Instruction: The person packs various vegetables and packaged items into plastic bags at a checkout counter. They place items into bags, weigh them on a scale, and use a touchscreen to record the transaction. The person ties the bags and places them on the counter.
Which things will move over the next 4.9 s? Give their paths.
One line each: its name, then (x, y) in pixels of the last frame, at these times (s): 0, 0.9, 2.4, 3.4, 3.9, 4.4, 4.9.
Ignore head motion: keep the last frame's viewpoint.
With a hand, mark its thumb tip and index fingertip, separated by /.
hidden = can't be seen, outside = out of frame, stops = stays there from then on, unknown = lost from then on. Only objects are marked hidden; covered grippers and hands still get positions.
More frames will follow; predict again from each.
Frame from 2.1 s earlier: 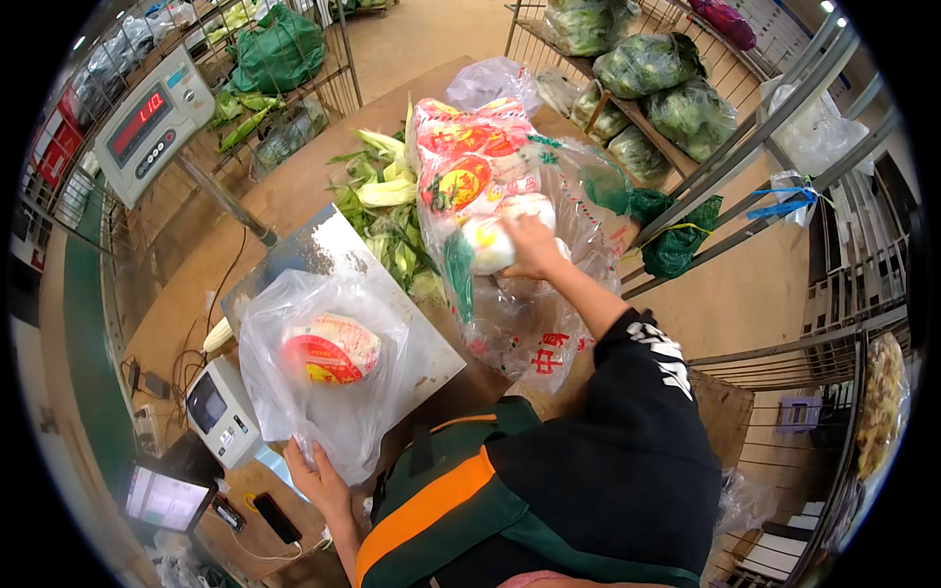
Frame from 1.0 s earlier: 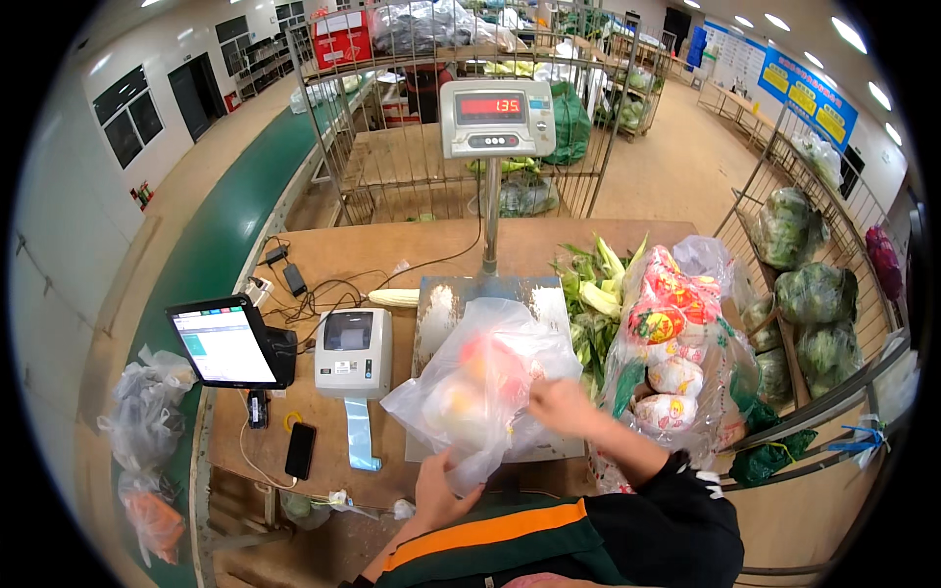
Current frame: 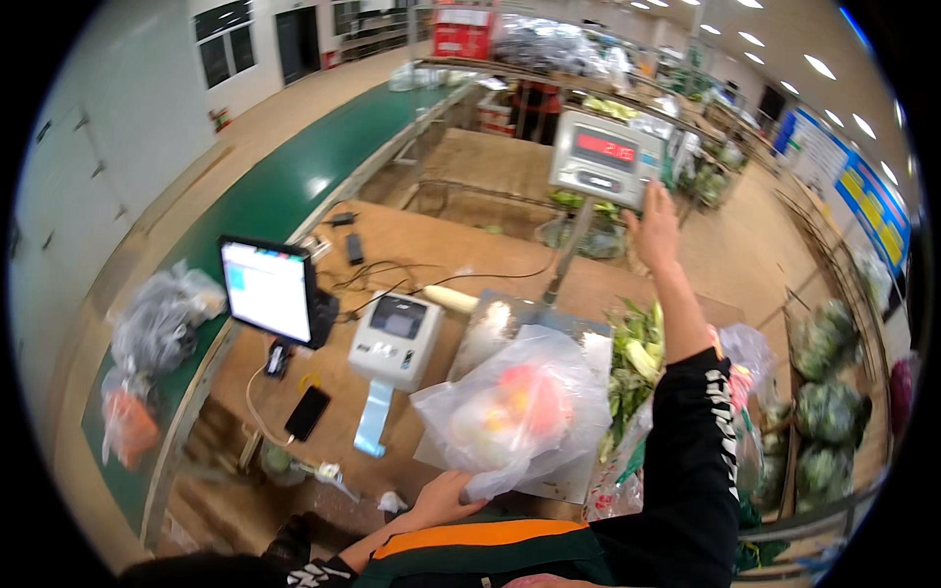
translucent plastic bag: (512, 412) (543, 409) (515, 413) (483, 401) (514, 407) (514, 397) (507, 402)
cabbage in red and white wrapper: hidden hidden (658, 492) (679, 496) (550, 408) (579, 360) (573, 372)
left hand: (485, 502)/(485, 476) (287, 330)/(283, 328) (530, 485)/(525, 439) (493, 449)/(493, 424) (545, 466)/(559, 454) (525, 481)/(539, 469) (522, 495)/(517, 445)
right hand: (633, 213)/(658, 182) (650, 225)/(670, 183) (653, 504)/(680, 478) (699, 529)/(686, 485) (545, 445)/(566, 403) (579, 373)/(591, 353) (614, 454)/(617, 447)

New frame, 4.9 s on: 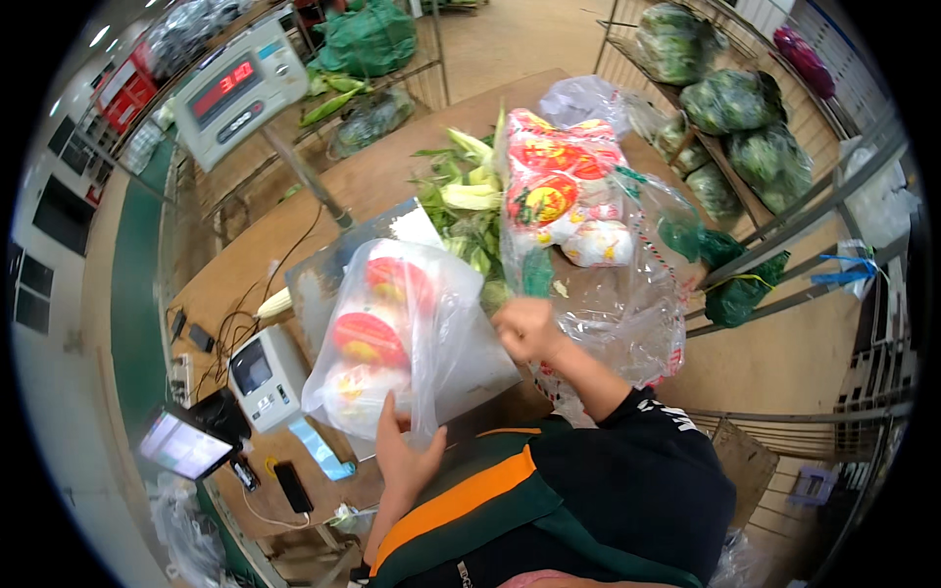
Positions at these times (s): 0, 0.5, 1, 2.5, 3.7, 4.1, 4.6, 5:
translucent plastic bag: (390, 338) (391, 338) (404, 322) (477, 300) (426, 332) (403, 326) (392, 328) (374, 362)
cabbage in red and white wrapper: (597, 243) (592, 242) (590, 308) hidden hidden hidden hidden hidden
left hand: (446, 431)/(398, 395) (460, 438)/(426, 405) (420, 405)/(414, 380) (237, 472)/(229, 470) (460, 443)/(456, 423) (495, 402)/(470, 399) (433, 458)/(443, 455) (264, 447)/(277, 473)
right hand: (506, 314)/(502, 307) (609, 232)/(601, 248) (593, 307)/(568, 293) (355, 41)/(365, 11) (338, 131)/(333, 66) (477, 328)/(476, 281) (496, 257)/(496, 245) (500, 244)/(490, 252)

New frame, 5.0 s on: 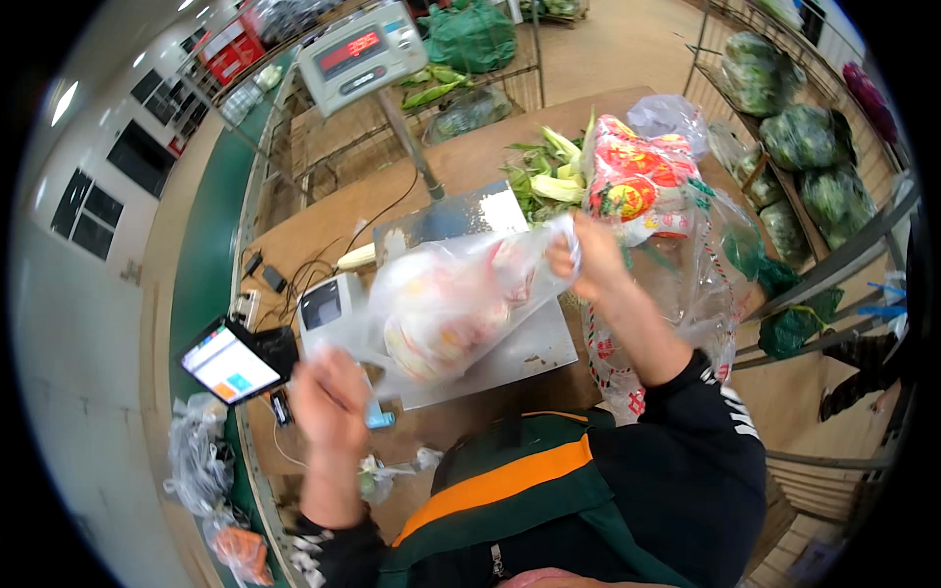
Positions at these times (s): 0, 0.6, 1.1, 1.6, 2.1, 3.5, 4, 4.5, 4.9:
translucent plastic bag: (441, 309) (440, 333) (478, 321) (461, 333) (441, 329) (471, 324) (315, 459) (206, 567) outside
left hand: (320, 357)/(325, 385) (469, 284)/(466, 246) (406, 291)/(413, 312) (420, 258)/(434, 278) (357, 310)/(362, 309) (372, 463)/(365, 452) (343, 503)/(310, 468) (248, 586)/(248, 581) outside
right hand: (571, 218)/(562, 223) (439, 292)/(400, 203) (557, 261)/(573, 275) (510, 261)/(504, 283) (538, 314)/(534, 303) (523, 290)/(539, 288) (363, 418)/(362, 405) outside (380, 518)/(390, 516)

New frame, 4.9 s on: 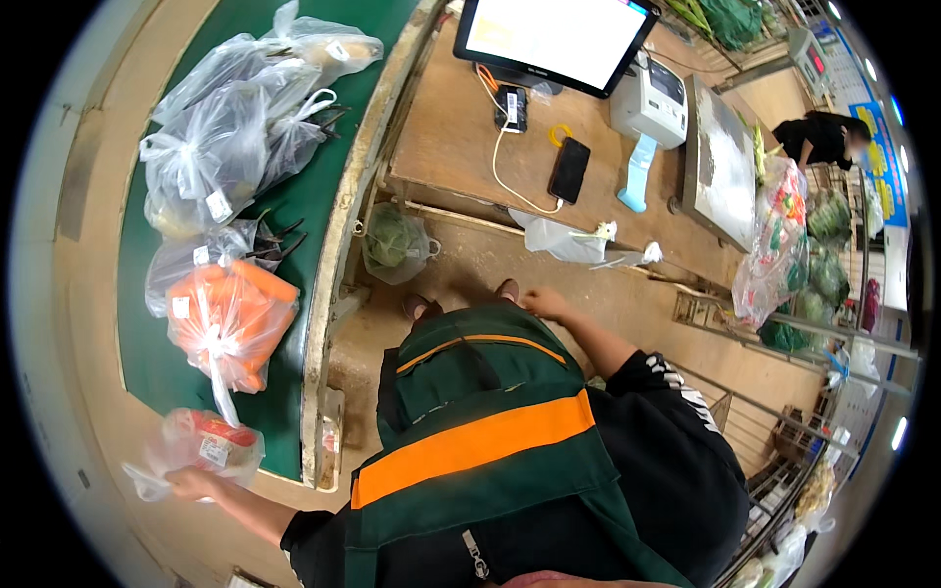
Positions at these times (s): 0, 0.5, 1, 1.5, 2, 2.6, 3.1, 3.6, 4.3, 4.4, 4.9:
translucent plastic bag: (206, 448) (223, 437) (311, 452) stops
translucent plastic bag: (559, 240) (567, 242) (593, 273) (716, 322) (771, 303) (799, 225) (733, 184) (739, 194) (779, 197) (795, 197) (794, 198)
cabbage in red and white wrapper: (788, 205) (788, 205) (788, 205) (788, 205) (788, 205) (788, 205) (756, 201) (753, 204) (808, 250) (804, 241) (724, 162)
left hand: (167, 472)/(182, 472) (191, 456)/(201, 466) (459, 316)/(459, 311) (679, 344)/(681, 337) (731, 267)/(732, 269) (762, 160)/(770, 160) (720, 169)/(719, 161) (727, 197)/(727, 185) (759, 202)/(761, 187) (774, 223)/(778, 207) (761, 251)/(758, 234)
right hand: (520, 297)/(523, 300) (591, 262)/(598, 266) (593, 304)/(593, 309) (684, 351)/(688, 358) (752, 337)/(755, 338) (807, 253)/(815, 249) (762, 218)/(751, 213) (744, 218)/(747, 220) (795, 273)/(782, 250) (792, 257)/(777, 235) (726, 163)/(711, 155)

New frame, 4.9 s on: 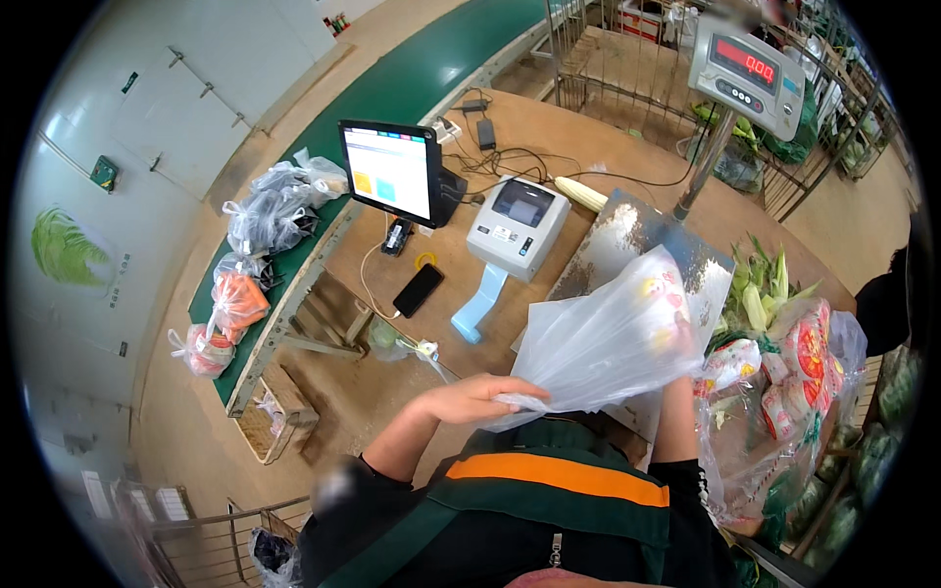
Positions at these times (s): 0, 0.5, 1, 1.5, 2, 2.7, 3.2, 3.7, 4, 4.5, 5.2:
translucent plastic bag: (610, 341) (626, 344) (646, 340) (661, 351) (636, 335) (643, 334) (654, 339) (634, 328) (648, 323) (666, 326) (627, 326)
cabbage in red and white wrapper: (656, 306) (669, 288) (669, 288) (669, 288) (669, 288) (669, 288) (669, 288) (669, 288) (669, 288) hidden hidden
cabbage in red and white wrapper: (728, 365) (728, 365) (735, 393) (640, 317) (643, 310) (643, 310) (643, 310) (643, 310) (643, 310) hidden hidden
cabbage in red and white wrapper: (787, 409) (787, 409) (787, 409) (787, 409) (787, 409) (766, 431) (596, 328) (585, 330) (585, 330) hidden hidden
cabbage in red and white wrapper: hidden hidden hidden hidden (807, 359) (807, 359) (807, 359) (807, 359) (739, 404) (678, 300) hidden
left hand: (514, 415)/(544, 395) (534, 395)/(542, 386) (562, 386)/(572, 371) (607, 451)/(632, 453) (553, 431)/(573, 407) (559, 414)/(575, 413) (633, 451)/(652, 448) (555, 436)/(581, 400) (609, 406)/(631, 385) (600, 385)/(626, 378) (556, 434)/(548, 384)
right hand: (678, 309)/(668, 299) (729, 400)/(740, 388) (730, 393)/(735, 389) (615, 341)/(635, 307) (753, 395)/(756, 393) (768, 457)/(767, 431) (595, 351)/(625, 310) (684, 399)/(708, 383) (719, 414)/(750, 392) (638, 340)/(655, 281) (789, 420)/(772, 418)

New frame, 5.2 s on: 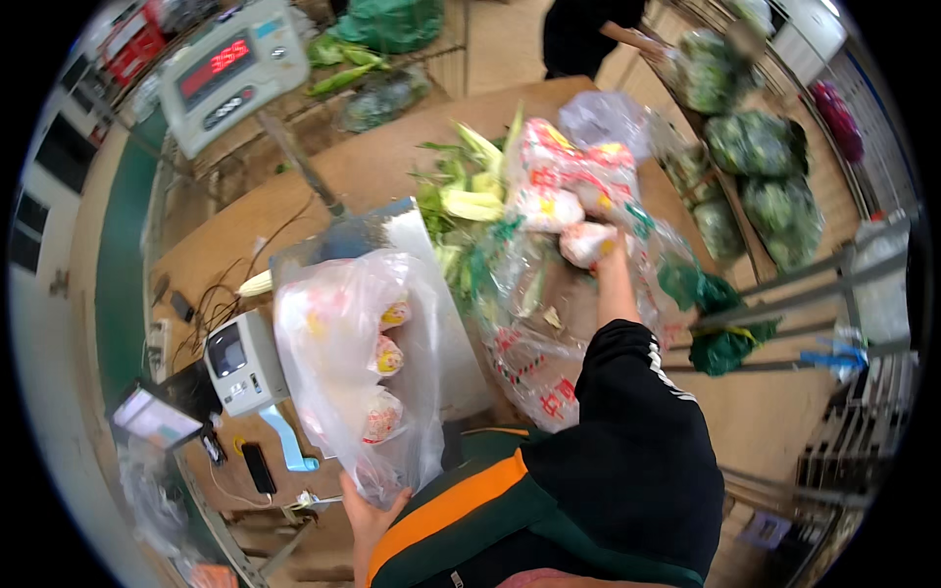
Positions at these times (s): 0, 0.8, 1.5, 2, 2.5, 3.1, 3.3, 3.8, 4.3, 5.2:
translucent plastic bag: (360, 365) (360, 347) (357, 361) (363, 352) (355, 352) (352, 367) (356, 366) (364, 350) (385, 335) (385, 327)
cabbage in red and white wrapper: (588, 244) (300, 429) hidden hidden hidden hidden hidden hidden hidden hidden
cabbage in red and white wrapper: (547, 209) (547, 209) (539, 199) (557, 265) (316, 434) hidden hidden hidden hidden hidden
left hand: (407, 493)/(362, 467) (423, 462)/(424, 443) (423, 487)/(385, 466) (415, 474)/(386, 460) (403, 494)/(399, 489) (406, 506)/(377, 496) (410, 501)/(353, 489) (418, 495)/(379, 483) (206, 461)/(197, 460) (389, 462)/(410, 448)
right hand: (606, 225)/(590, 237) (340, 414)/(295, 367) (534, 231)/(541, 188) (553, 276)/(565, 252) (367, 454)/(324, 402) (369, 447)/(344, 427) (400, 370)/(391, 360) (287, 82)/(294, 32) (311, 59)/(301, 23) (482, 250)/(476, 232)

